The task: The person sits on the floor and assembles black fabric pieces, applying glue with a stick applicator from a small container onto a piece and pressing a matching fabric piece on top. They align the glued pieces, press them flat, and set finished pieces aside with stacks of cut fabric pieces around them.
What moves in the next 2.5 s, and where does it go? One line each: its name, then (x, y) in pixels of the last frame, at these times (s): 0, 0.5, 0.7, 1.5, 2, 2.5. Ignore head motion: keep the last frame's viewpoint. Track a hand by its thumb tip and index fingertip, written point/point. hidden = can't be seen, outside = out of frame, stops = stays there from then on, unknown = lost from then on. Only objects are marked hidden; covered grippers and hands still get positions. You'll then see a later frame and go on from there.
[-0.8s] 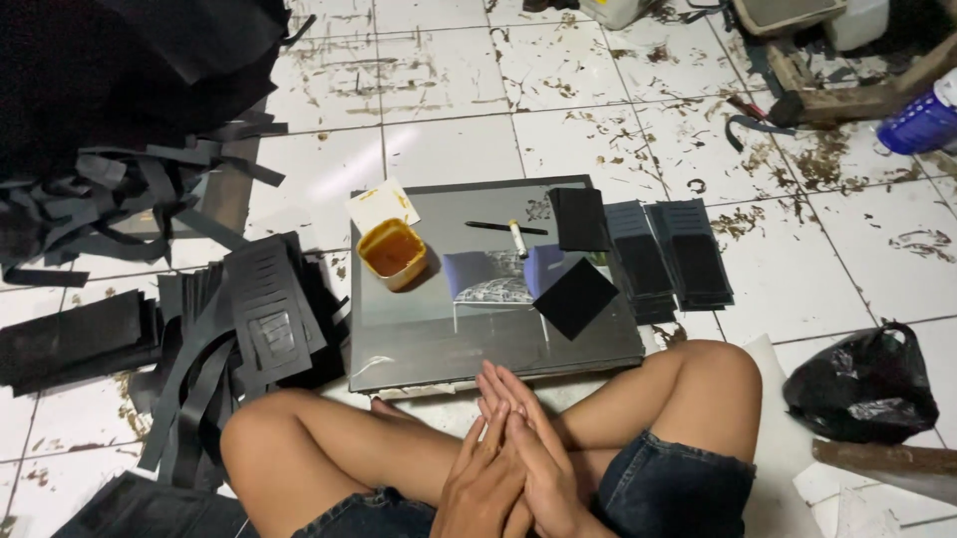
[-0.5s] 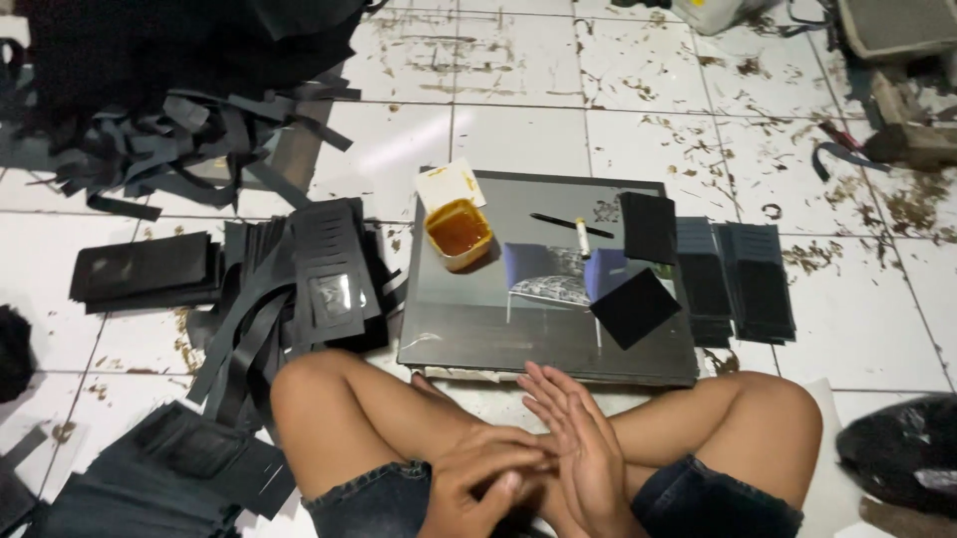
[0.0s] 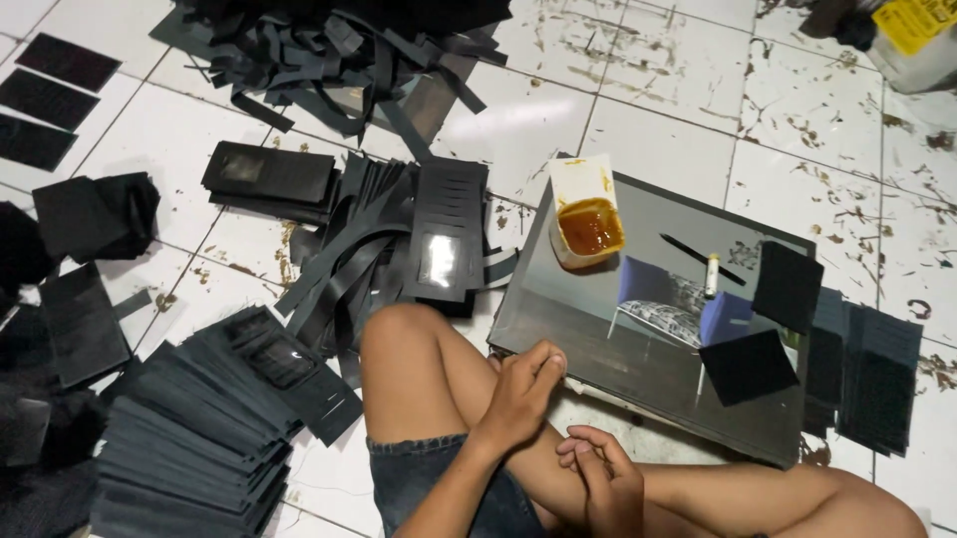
black wallet panel with card slots and window: (447, 232) (447, 232) (453, 227) (608, 396) (664, 330) (662, 335)
left hand: (556, 360)/(562, 377) (450, 274)/(440, 289) (420, 269)/(400, 268) (606, 479)/(608, 460) (618, 365)/(630, 354) (627, 367)/(634, 325)
right hand: (581, 453)/(569, 436) (562, 442)/(558, 428) (562, 440)/(556, 422) (656, 443)/(610, 407) (685, 394)/(706, 371) (693, 416)/(699, 404)

